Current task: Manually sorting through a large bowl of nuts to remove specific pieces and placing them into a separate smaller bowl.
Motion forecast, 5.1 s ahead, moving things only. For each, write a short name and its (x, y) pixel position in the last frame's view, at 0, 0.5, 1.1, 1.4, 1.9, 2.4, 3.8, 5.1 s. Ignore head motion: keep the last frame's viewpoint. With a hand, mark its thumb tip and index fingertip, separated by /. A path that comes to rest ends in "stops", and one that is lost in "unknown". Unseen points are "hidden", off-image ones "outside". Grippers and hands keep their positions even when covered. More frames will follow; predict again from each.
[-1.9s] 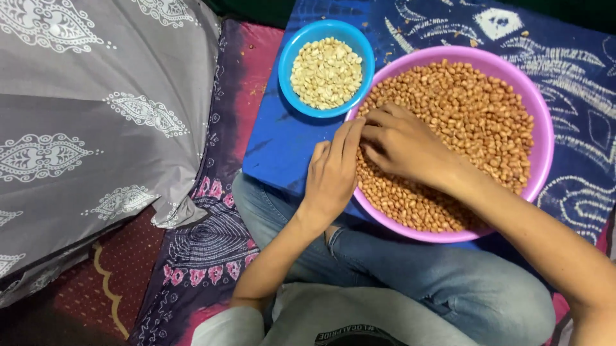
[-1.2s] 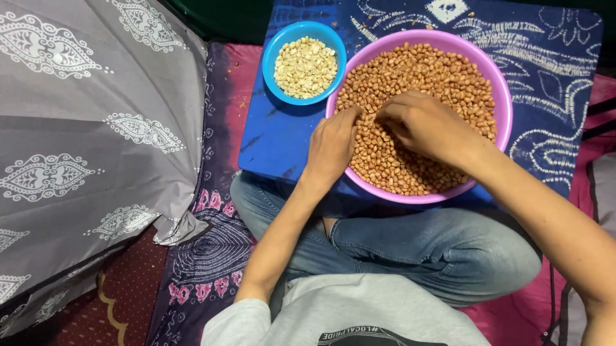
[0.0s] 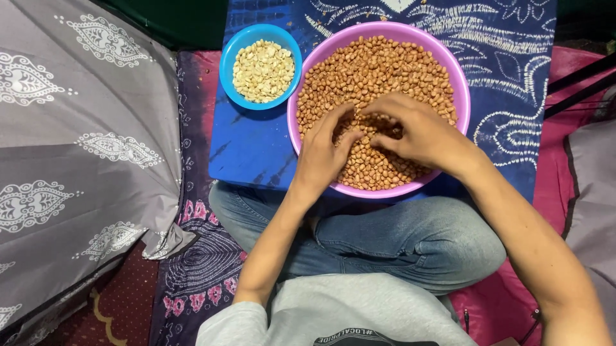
pile of brown peanuts: (376, 108) (374, 112) (374, 113) (376, 113) (379, 116) (370, 118) (366, 125) (366, 125)
left hand: (360, 133)/(352, 105) (363, 140)/(343, 100) (349, 121)/(349, 111) (349, 117)/(347, 110) (354, 121)/(362, 103) (354, 115)/(360, 107) (378, 112)/(379, 98) (364, 102)/(356, 83)
right hand: (383, 140)/(366, 115) (391, 120)/(380, 98) (388, 121)/(380, 107) (388, 130)/(380, 104) (379, 122)/(370, 106) (382, 122)/(367, 113) (385, 110)/(374, 104) (369, 105)/(368, 92)

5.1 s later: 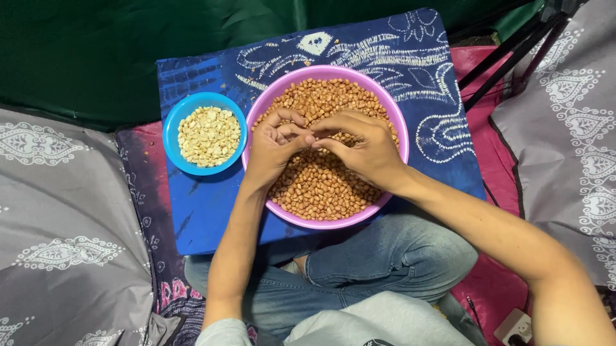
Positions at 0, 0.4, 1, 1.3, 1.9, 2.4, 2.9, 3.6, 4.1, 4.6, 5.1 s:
left hand: (313, 136)/(301, 122) (314, 143)/(306, 122) (312, 140)/(306, 120) (315, 141)/(309, 113) (317, 145)/(311, 118) (315, 144)/(309, 120) (315, 144)/(309, 121) (314, 142)/(308, 122) (308, 136)/(312, 134) (274, 106)/(280, 91) (293, 118)/(290, 93)
right hand: (316, 141)/(312, 130) (324, 144)/(315, 141) (319, 143)/(317, 136) (322, 143)/(319, 142) (325, 144)/(324, 146) (325, 145)/(324, 145) (328, 143)/(322, 149) (324, 140)/(318, 140) (332, 154)/(325, 146) (338, 93)/(319, 83) (318, 108)/(299, 94)

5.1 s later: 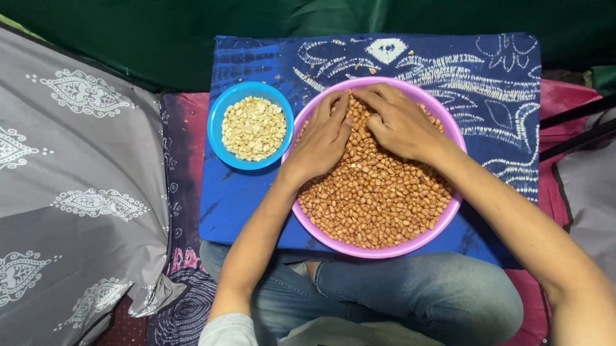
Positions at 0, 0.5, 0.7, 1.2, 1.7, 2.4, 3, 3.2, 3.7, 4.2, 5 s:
pile of brown peanuts: (372, 171) (373, 169) (377, 169) (365, 180) (363, 185) (375, 175) (375, 175) (375, 175) (375, 175) (375, 175) (371, 171)
left hand: (346, 123)/(348, 95) (334, 112)/(355, 104) (348, 133)/(364, 127) (361, 166)/(362, 137) (366, 150)/(362, 123) (368, 162)/(371, 131) (362, 151)/(363, 142) (360, 149)/(363, 143) (365, 147)/(353, 128) (360, 145)/(353, 126) (361, 156)/(357, 134)
right hand: (376, 118)/(357, 98) (389, 121)/(362, 106) (395, 158)/(359, 139) (385, 181)/(364, 175) (398, 168)/(368, 164) (377, 148)/(375, 134) (373, 162)/(367, 141) (371, 159)/(367, 140) (366, 156)/(365, 139) (374, 154)/(367, 138) (392, 141)/(386, 127)

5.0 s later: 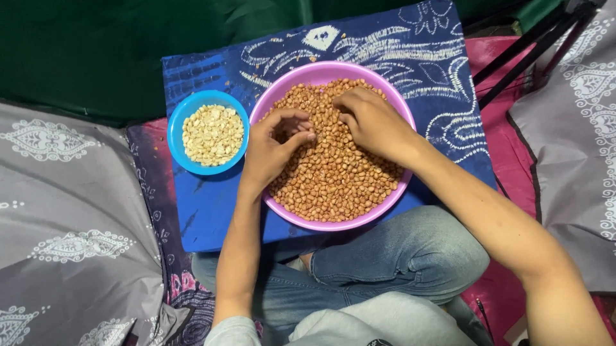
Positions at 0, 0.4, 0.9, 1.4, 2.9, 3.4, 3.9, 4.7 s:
left hand: (316, 136)/(308, 116) (310, 130)/(311, 112) (283, 120)/(289, 102) (310, 128)/(312, 110) (323, 133)/(320, 109) (318, 129)/(316, 113) (315, 126)/(306, 107) (313, 128)/(309, 111)
right hand: (345, 118)/(337, 107) (336, 127)/(320, 115) (352, 126)/(327, 103) (345, 122)/(333, 96) (335, 128)/(324, 107) (332, 131)/(320, 98) (322, 124)/(307, 106) (318, 137)/(309, 122)

